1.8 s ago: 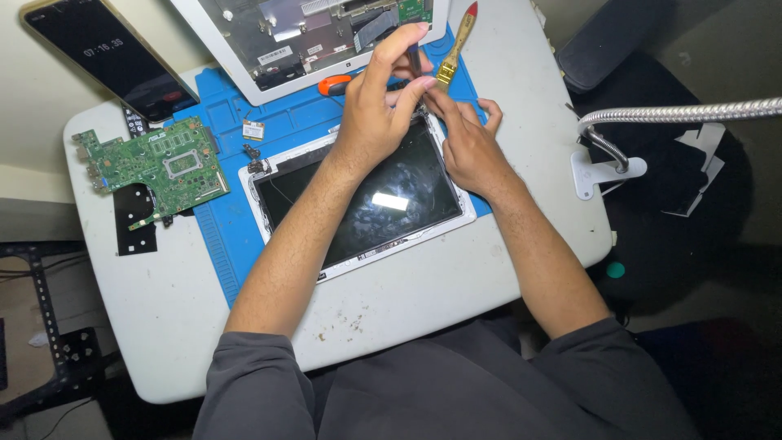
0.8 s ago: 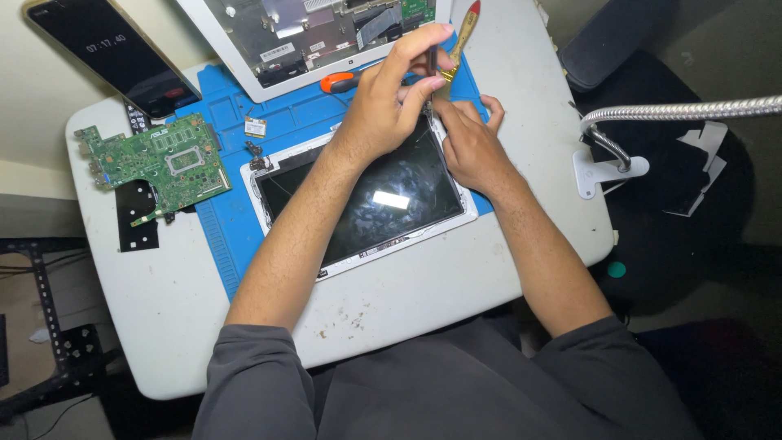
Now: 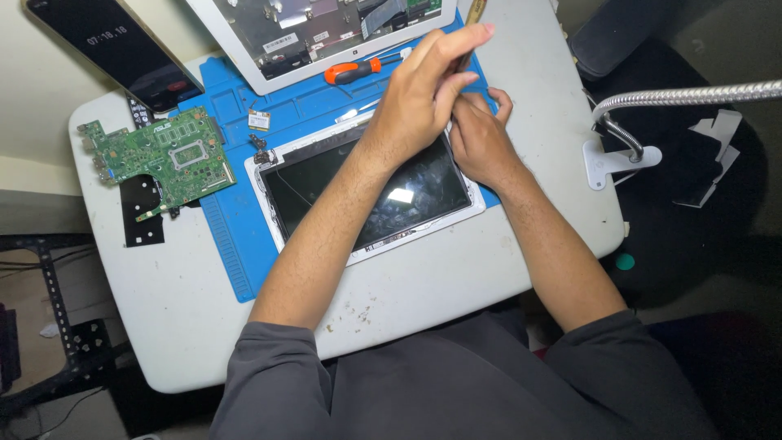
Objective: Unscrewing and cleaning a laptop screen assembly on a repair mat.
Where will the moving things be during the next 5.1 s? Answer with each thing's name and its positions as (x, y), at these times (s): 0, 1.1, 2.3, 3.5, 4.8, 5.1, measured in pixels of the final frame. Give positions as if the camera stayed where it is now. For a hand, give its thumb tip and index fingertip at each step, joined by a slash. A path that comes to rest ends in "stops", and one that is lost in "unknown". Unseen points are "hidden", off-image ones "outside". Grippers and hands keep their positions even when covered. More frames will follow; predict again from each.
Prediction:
black precision screwdriver with blue cap: (462, 66) (460, 53) (456, 59) (452, 67) (431, 47) (427, 52)
left hand: (469, 72)/(486, 30) (462, 55)/(486, 14) (482, 68)/(485, 9) (479, 74)/(472, 16) (454, 43)/outside (448, 58)/outside
right hand: (463, 123)/(443, 112) (456, 127)/(456, 92) (443, 126)/(462, 101) (448, 118)/(454, 97) (497, 126)/(508, 114) (491, 129)/(502, 116)

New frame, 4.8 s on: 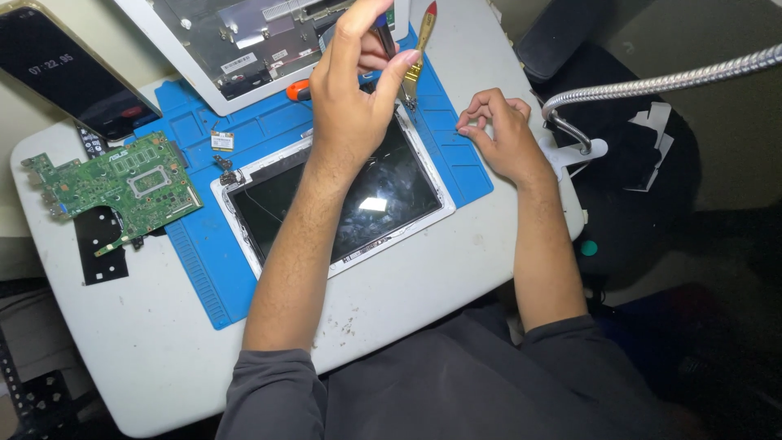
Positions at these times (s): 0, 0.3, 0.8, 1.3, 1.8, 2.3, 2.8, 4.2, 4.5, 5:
black precision screwdriver with blue cap: (392, 56) (389, 60) (431, 116) (448, 130) (452, 131) (458, 147) (467, 182) hidden hidden hidden
left hand: (413, 52)/(385, 3) (409, 65)/(380, 10) (445, 115)/(444, 70) (455, 132)/(463, 89) (457, 135)/(471, 93) (465, 149)/(484, 114) (473, 183)/(502, 155) (479, 172)/(489, 141) (459, 177)/(498, 146) (477, 176)/(497, 147)
right hand: (460, 129)/(470, 116) (455, 131)/(464, 118) (426, 178)/(433, 162) (440, 190)/(440, 185) (440, 190)/(441, 186) (440, 197)/(446, 177) (441, 194)/(445, 171) (469, 127)/(473, 121) (463, 130)/(471, 119) (461, 128)/(470, 118)

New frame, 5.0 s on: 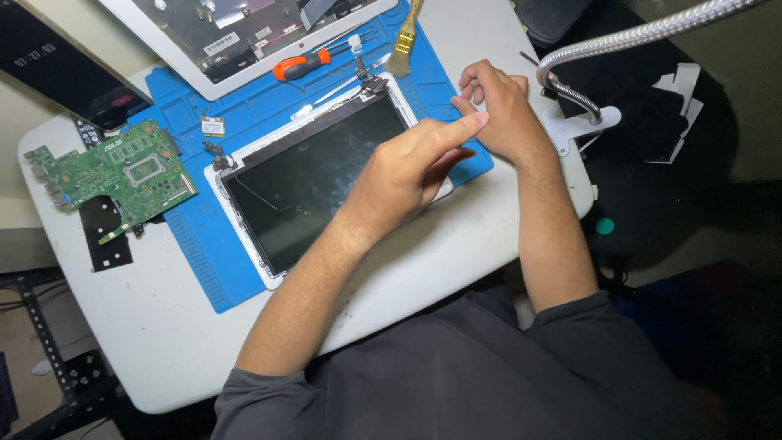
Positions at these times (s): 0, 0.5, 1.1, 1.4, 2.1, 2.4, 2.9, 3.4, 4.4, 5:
black precision screwdriver with blue cap: hidden hidden (442, 176) (420, 161) (370, 126) (334, 119) (216, 104) (122, 228) (200, 261) (203, 263)
left hand: (464, 154)/(479, 121) (462, 152)/(477, 127) (473, 158)/(489, 125) (469, 149)/(482, 128) (380, 122)/(322, 84) (320, 104)/(259, 86) (214, 92)/(129, 91) (98, 220)/(46, 257) (203, 282)/(195, 273) (276, 270)/(271, 274)
right hand: (455, 103)/(464, 91) (455, 100)/(463, 86) (464, 110)/(462, 90) (456, 97)/(461, 88) (456, 94)/(447, 106) (420, 154)/(420, 143) (447, 110)/(453, 108) (452, 104)/(450, 100) (424, 132)/(433, 129) (383, 186)/(395, 170)

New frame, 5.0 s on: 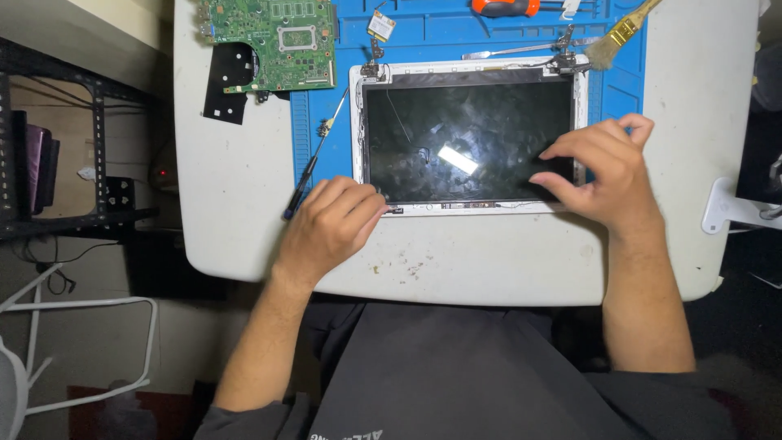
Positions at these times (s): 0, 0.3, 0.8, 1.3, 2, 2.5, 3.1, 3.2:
laptop LCD panel: (469, 139) (469, 139) (469, 139) (468, 142) (475, 135) (496, 120) (512, 14) (515, 5)
left hand: (382, 203)/(379, 205) (383, 208)/(389, 206) (403, 203)/(420, 201) (435, 205)/(449, 197) (459, 211)/(470, 202) (475, 163)/(484, 147) outside outside
right hand: (528, 175)/(548, 164) (459, 219)/(472, 196) (465, 217)/(462, 219) (467, 214)/(464, 220) (461, 223)/(479, 229) (460, 228)/(465, 218) (506, 138)/(509, 122) (513, 112)/(519, 87)

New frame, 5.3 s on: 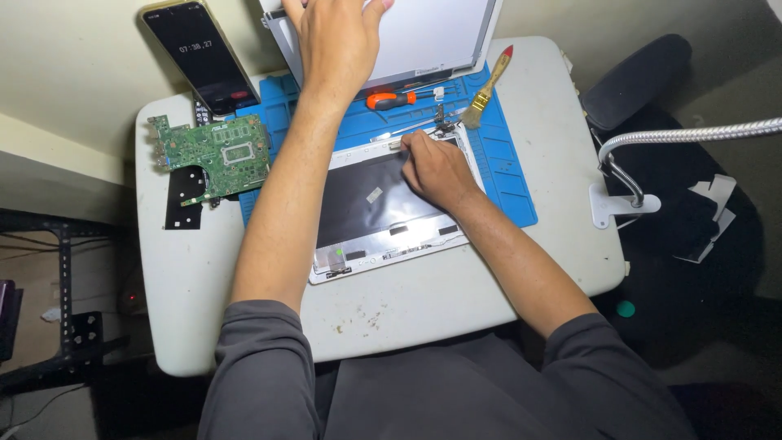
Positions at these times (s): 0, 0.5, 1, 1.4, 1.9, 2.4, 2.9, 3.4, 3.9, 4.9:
thin black antenna wire: (314, 185) (314, 185) (314, 185) (314, 185) (314, 185) (314, 185) (314, 185) (314, 185) (307, 180) (312, 138)
right hand: (414, 158)/(407, 148) (411, 156)/(405, 147) (408, 151)/(406, 147) (402, 152)/(402, 146) (401, 152)/(403, 146) (402, 152)/(403, 145) (403, 151)/(404, 149) (393, 177)/(400, 172) (341, 208)/(334, 205) (308, 140)/(339, 148)

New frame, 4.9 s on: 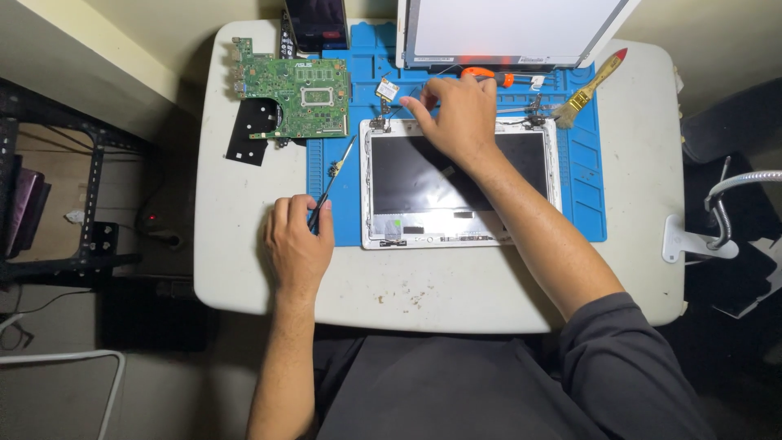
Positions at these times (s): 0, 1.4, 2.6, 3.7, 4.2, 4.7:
black precision screwdriver with blue cap: (328, 189) (312, 193) (367, 73) (396, 114) stops
thin black antenna wire: (413, 97) (443, 111) stops
left hand: (325, 204)/(314, 210) (298, 198)/(285, 194) (370, 63)/(376, 68) (373, 58)/(376, 82) (394, 69)/(376, 88) (392, 66)/(383, 82)
right hand: (402, 98)/(428, 114) (460, 178)/(458, 167) (444, 192)/(444, 170) stops

